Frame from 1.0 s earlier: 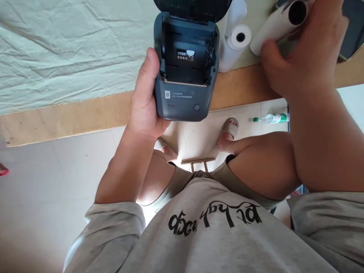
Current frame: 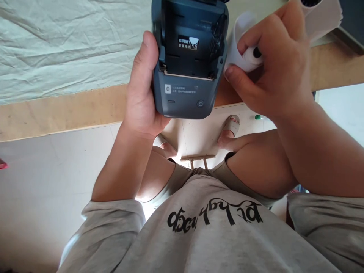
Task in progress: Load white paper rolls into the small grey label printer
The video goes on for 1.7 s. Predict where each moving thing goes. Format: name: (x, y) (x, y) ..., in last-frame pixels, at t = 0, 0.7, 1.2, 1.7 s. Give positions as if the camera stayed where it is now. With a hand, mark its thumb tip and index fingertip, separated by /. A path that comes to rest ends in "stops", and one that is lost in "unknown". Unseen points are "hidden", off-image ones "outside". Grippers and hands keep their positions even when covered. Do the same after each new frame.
grey label printer: (188, 64) (190, 67) (188, 67) (193, 73)
white paper roll with narrow core: (246, 56) (243, 65) (244, 62) (223, 33)
left hand: (137, 15)/(200, 36) (132, 26)/(204, 37) (133, 3)/(212, 28) (168, 38)/(194, 52)
right hand: (230, 75)/(234, 54) (240, 83)/(233, 50) (233, 82)/(230, 48) (226, 53)/(219, 17)

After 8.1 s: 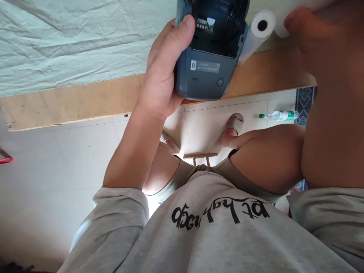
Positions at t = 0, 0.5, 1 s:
left hand: outside/(199, 36) outside/(201, 37) (196, 5)/(205, 29)

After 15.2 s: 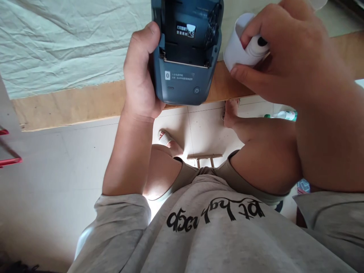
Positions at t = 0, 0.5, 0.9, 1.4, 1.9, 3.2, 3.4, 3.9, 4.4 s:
white paper roll with narrow core: (249, 49) (243, 52) (243, 56) (244, 54) (264, 3) (187, 53) (191, 76) (183, 83) (186, 86)
left hand: outside/(183, 42) outside/(190, 25) outside/(188, 43) outside/(193, 27) (129, 2)/(184, 34) (183, 99)/(182, 15) (177, 85)/(179, 12) (173, 45)/(181, 34) (175, 44)/(185, 36)
right hand: (237, 71)/(236, 44) (233, 69)/(232, 40) (239, 70)/(230, 38) (244, 73)/(230, 35) (260, 13)/outside outside outside (192, 57)/outside (197, 54)/outside

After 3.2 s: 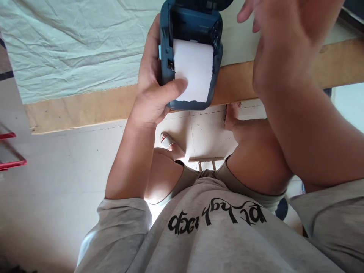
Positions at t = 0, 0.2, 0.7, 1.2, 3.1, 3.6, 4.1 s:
white paper roll with narrow core: (193, 62) (195, 83) (188, 87) (189, 89) (192, 53) (194, 54) outside
left hand: (187, 102)/(188, 28) (182, 90)/(185, 25) (179, 55)/(186, 44) (181, 53)/(190, 46) (168, 35)/(184, 45) (171, 34)/(177, 55) (160, 29)/(177, 32)
right hand: outside outside (196, 64)/outside (201, 62)/outside outside (197, 53)/(195, 36) outside/(243, 5)

